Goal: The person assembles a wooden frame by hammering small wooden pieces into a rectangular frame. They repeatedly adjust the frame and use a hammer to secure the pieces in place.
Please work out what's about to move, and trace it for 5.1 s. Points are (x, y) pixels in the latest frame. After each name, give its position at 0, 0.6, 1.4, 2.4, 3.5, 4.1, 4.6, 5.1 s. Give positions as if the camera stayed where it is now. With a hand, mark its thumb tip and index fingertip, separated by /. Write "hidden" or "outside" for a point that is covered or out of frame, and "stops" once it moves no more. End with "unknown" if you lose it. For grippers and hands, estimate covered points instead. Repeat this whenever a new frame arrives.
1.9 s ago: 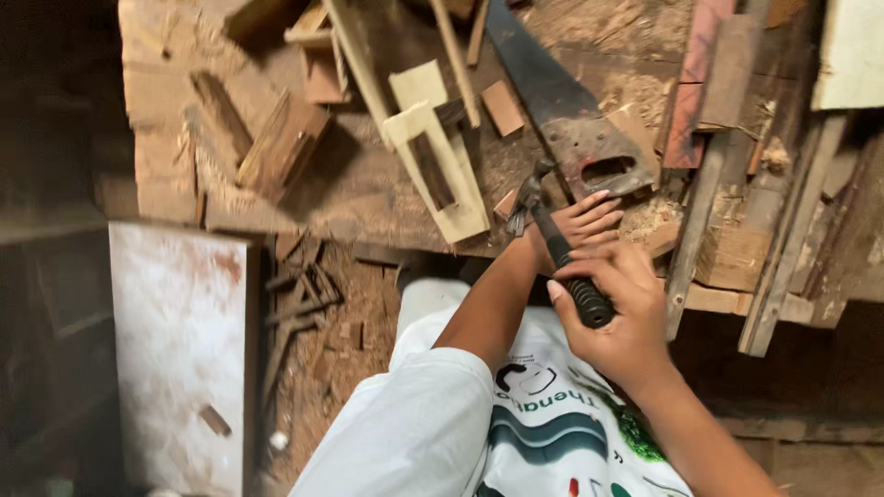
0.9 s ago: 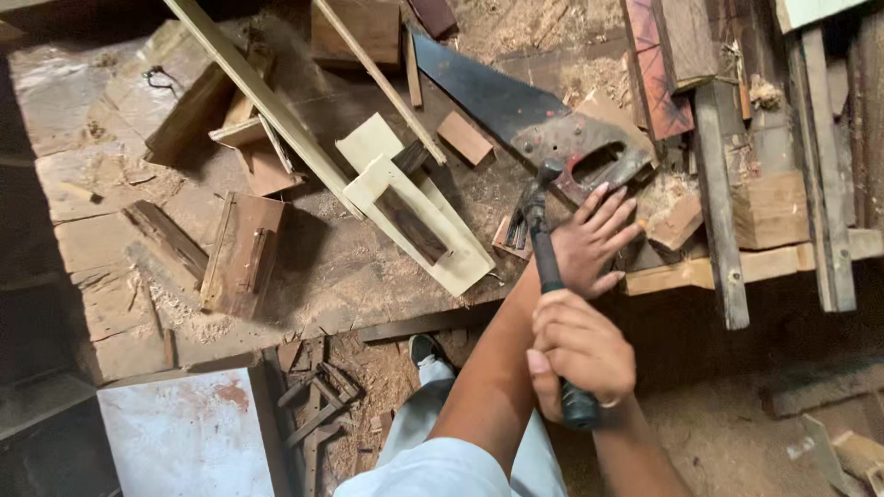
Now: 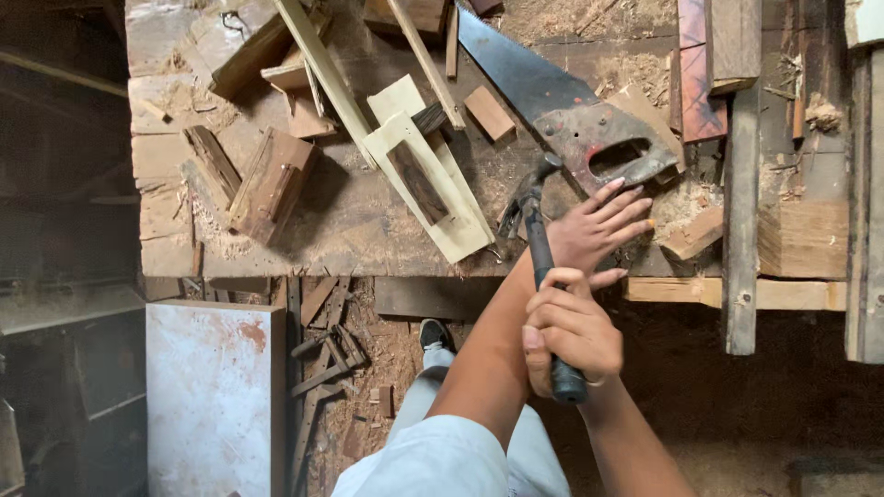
claw hammer with black handle: (539, 248) (558, 184) (578, 182) (621, 152) (686, 173) (605, 200) (543, 141) (537, 139)
pale plywood piece with rectangular slot: (428, 189) (428, 189) (428, 189) (428, 189) (475, 172) (476, 179) stops
oblong pinkish wood block: (532, 232) (545, 230) (544, 244) (557, 242) (558, 225) stops
left hand: (616, 272)/(644, 220) (621, 265)/(653, 231) (637, 294)/(667, 266) (640, 316)/(681, 271) (458, 166)/(418, 171) (472, 170)/(443, 185) (471, 168)/(455, 216) (476, 172)/(462, 209)
right hand: (531, 320)/(545, 346) (544, 142)/(544, 185) (562, 100)/(583, 141) (699, 30)/(727, 76) outside/(863, 201) (728, 166)/(673, 226) (598, 89)/(556, 161) (597, 75)/(560, 148)

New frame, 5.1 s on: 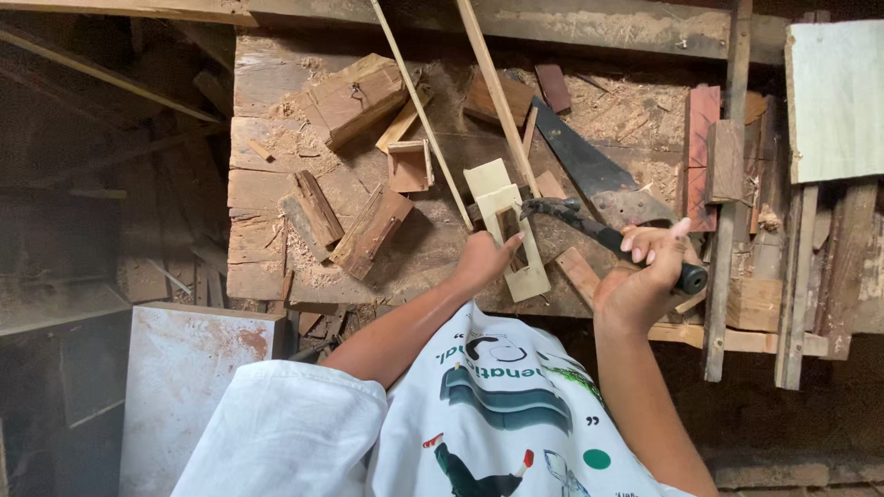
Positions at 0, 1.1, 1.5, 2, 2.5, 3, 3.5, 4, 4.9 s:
claw hammer with black handle: (601, 235) (588, 251) (615, 272) (673, 274) (736, 286) (665, 223) (615, 216) stops
long wooden frame with two rails: (456, 97) (456, 97) (456, 97) (456, 97) (456, 97) (456, 97) (431, 86) (426, 77) outside
pale plywood piece with rectangular slot: (512, 243) (509, 262) (507, 271) (515, 268) (522, 275) (522, 275) (522, 275) (522, 263) (549, 271)
small open wooden box: (409, 166) (409, 166) (409, 166) (409, 166) (409, 166) (409, 166) (399, 182) (395, 182) hidden
left hand: (522, 239)/(500, 264) (503, 228)/(510, 216) (506, 239)/(519, 231) (517, 266)/(524, 261) (558, 249)/(553, 254) (415, 194)/(426, 195) (416, 184)/(426, 189) (429, 192)/(443, 196) (419, 174)/(421, 151)
right hand: (689, 226)/(652, 261) (681, 244)/(641, 275) (721, 280)/(674, 306) (831, 248)/(764, 285) (785, 258)/(736, 289) (554, 177)/(587, 155) (496, 185)/(504, 159) (519, 168)/(517, 152) (602, 155)/(603, 151)

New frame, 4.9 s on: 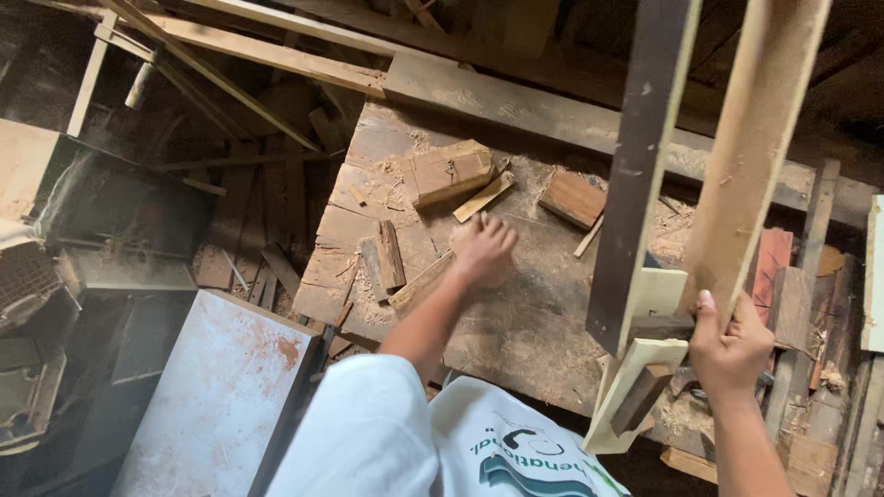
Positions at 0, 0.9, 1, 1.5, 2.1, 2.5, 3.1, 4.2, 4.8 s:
long wooden frame with two rails: (698, 152) (487, 216) (484, 225) (485, 230) (489, 230) (483, 238) (502, 247) (511, 264) (527, 287)
pale plywood piece with rectangular slot: (635, 396) (624, 388) (626, 389) (630, 385) (636, 381) (599, 301) (612, 278) (579, 295) (608, 319)
large thick wood block with bent nail: (449, 173) (449, 173) (449, 173) (449, 173) (449, 173) (449, 173) (449, 173) (449, 173) (474, 174)
left hand: (506, 246)/(513, 226) (426, 260)/(433, 262) (418, 252)/(421, 253) (452, 268)/(454, 263) (423, 227)/(431, 231) (374, 158)/(385, 162) (398, 188)/(412, 185) (382, 201)/(397, 210) (443, 165)/(439, 150)
right hand: (707, 294)/(707, 290) (581, 279)/(580, 256) (581, 284)/(577, 261) (606, 316)/(650, 301) (599, 391)/(647, 371) (577, 343)/(616, 297) (582, 297)/(633, 278) (581, 276)/(571, 252) (606, 307)/(602, 274)

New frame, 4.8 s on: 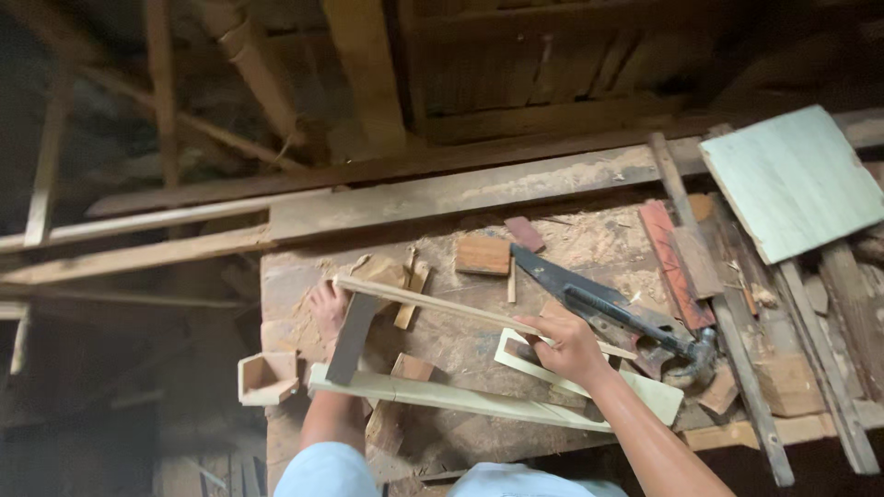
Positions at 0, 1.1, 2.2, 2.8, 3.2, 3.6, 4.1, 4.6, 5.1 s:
long wooden frame with two rails: (470, 359) (471, 351) (436, 332) (448, 348) (431, 330) (406, 325) (423, 324) (423, 324) (432, 324)
pale plywood piece with rectangular slot: (539, 362) (540, 356) (524, 339) (517, 357) (517, 349) (517, 349) (517, 349) (500, 337) (494, 346)
oblong pinkish wood block: (622, 436) (622, 436) (622, 436) (622, 436) (622, 436) (622, 436) (596, 417) (605, 425) (616, 263)
large thick wood block with bent nail: (376, 280) (383, 308) (375, 208) (394, 211) stops
rough reddish-brown wood block: (401, 400) (401, 400) (401, 400) (389, 408) (356, 400) (339, 400) stops
left hand: (345, 285)/(335, 275) (345, 291)/(357, 298) (272, 215)/(284, 218) (376, 435)/(373, 428) (346, 404)/(342, 398) (371, 381)/(373, 373) (520, 398)/(517, 392) (548, 368)/(544, 357) (525, 384)/(520, 378)
right hand: (539, 341)/(519, 317) (544, 338)/(527, 313) (521, 319)/(509, 299) (472, 325)/(471, 308) (588, 330)/(595, 320) (588, 399)/(624, 357) (562, 414)/(586, 422) (619, 435)/(628, 452) (614, 341)/(627, 325)

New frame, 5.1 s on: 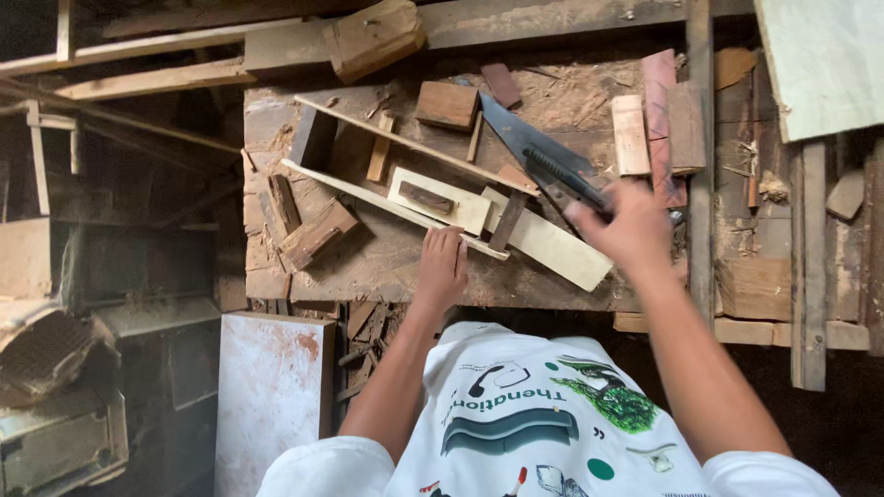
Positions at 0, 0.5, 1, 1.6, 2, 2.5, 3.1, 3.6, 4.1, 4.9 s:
long wooden frame with two rails: (407, 179) (388, 182) (370, 172) stops
pale plywood piece with rectangular slot: (438, 200) (411, 208) (384, 209) (389, 203) (384, 192) (495, 257) (506, 253) (509, 253) (516, 255) (494, 261)
left hand: (462, 243)/(462, 238) (436, 229)/(434, 237) (408, 229)/(408, 229) (340, 237)/(346, 243) (331, 228)/(340, 234) (468, 295)/(465, 290) (487, 281)/(482, 282) (489, 272)/(488, 272) (496, 272)/(494, 275) (491, 274)/(468, 232)
right hand: (572, 214)/(602, 202) (518, 283)/(529, 236) (499, 207)/(509, 201) (418, 231)/(403, 180) (418, 212)/(421, 187) (538, 277)/(536, 254) (534, 296)/(551, 248) (537, 295)/(555, 252) (537, 286)/(565, 245) (493, 230)/(502, 228)

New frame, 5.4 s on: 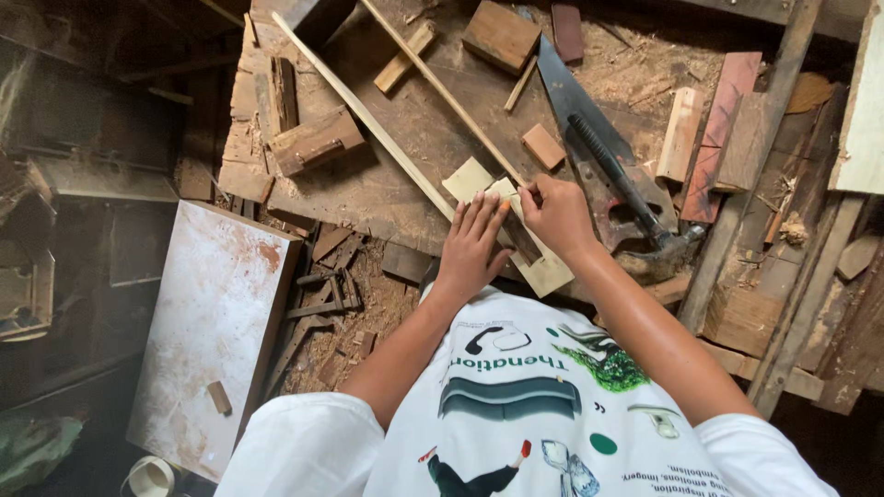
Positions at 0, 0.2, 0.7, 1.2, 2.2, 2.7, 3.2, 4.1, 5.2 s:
claw hammer with black handle: (628, 193) (628, 193) (628, 193) (628, 193) (611, 183) (701, 282) (701, 329) (591, 274) (560, 258)
left hand: (510, 254)/(504, 204) (511, 252)/(503, 202) (508, 226)/(502, 199) (510, 211)/(501, 190) (508, 204)/(506, 201) (509, 204)/(507, 201) (508, 204)/(506, 200) (505, 206)/(502, 206) (506, 211)/(504, 207)
right hand: (521, 190)/(531, 194) (521, 192)/(531, 196) (507, 202)/(517, 205) (510, 196)/(521, 197) (588, 184)/(606, 160) (716, 292)/(726, 286) (756, 396)/(782, 384) (602, 317)/(610, 341) (574, 296)/(583, 322)

